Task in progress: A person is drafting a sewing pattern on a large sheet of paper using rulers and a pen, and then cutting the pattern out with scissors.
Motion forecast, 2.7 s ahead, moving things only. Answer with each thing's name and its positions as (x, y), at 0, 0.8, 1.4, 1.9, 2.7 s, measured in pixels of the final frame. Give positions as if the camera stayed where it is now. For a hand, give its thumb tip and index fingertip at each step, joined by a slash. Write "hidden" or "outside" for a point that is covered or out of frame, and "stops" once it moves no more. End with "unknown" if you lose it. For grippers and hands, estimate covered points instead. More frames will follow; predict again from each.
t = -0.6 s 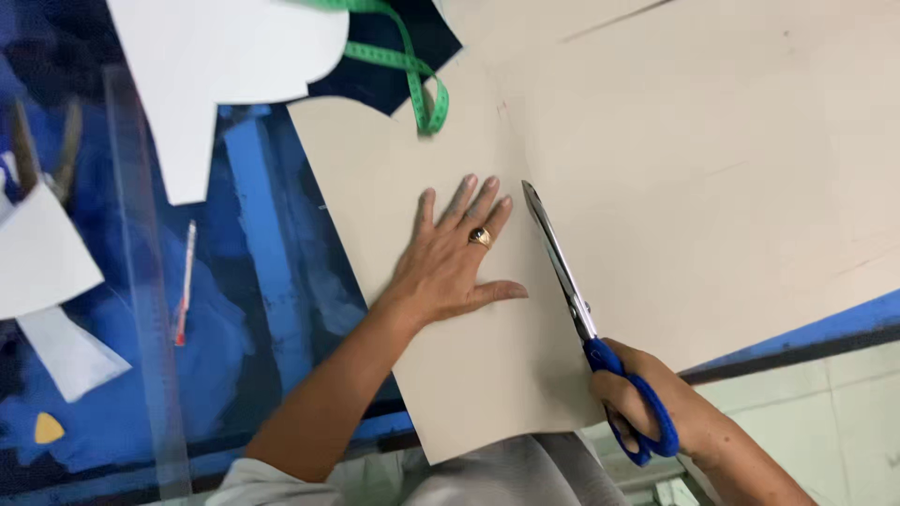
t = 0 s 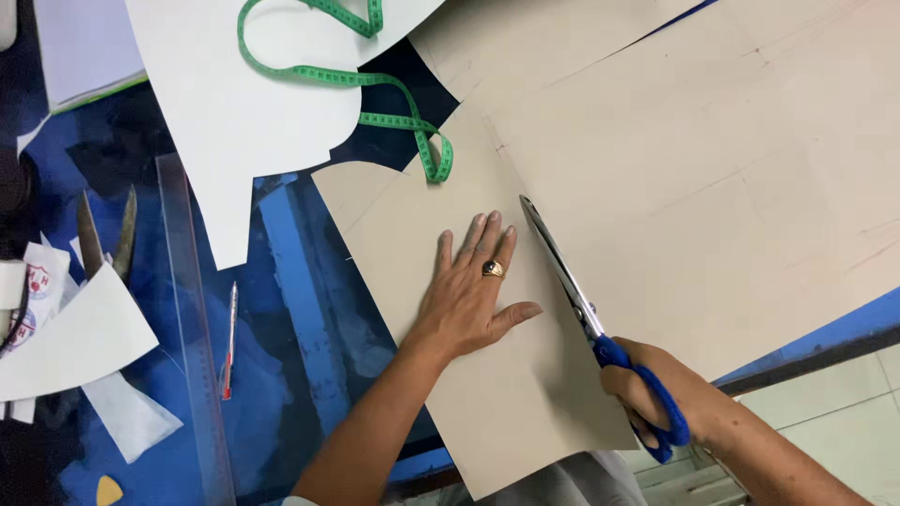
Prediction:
large blue-handled scissors: (593, 325) (592, 336) (569, 329) (572, 326) (556, 281)
left hand: (537, 306)/(511, 230) (536, 332)/(514, 259) (486, 217)/(480, 175) (491, 216)/(486, 172) (497, 208)/(491, 169)
right hand: (611, 383)/(621, 385) (604, 394)/(619, 400) (585, 384)/(595, 386) (582, 383)/(590, 390) (548, 330)/(553, 339)

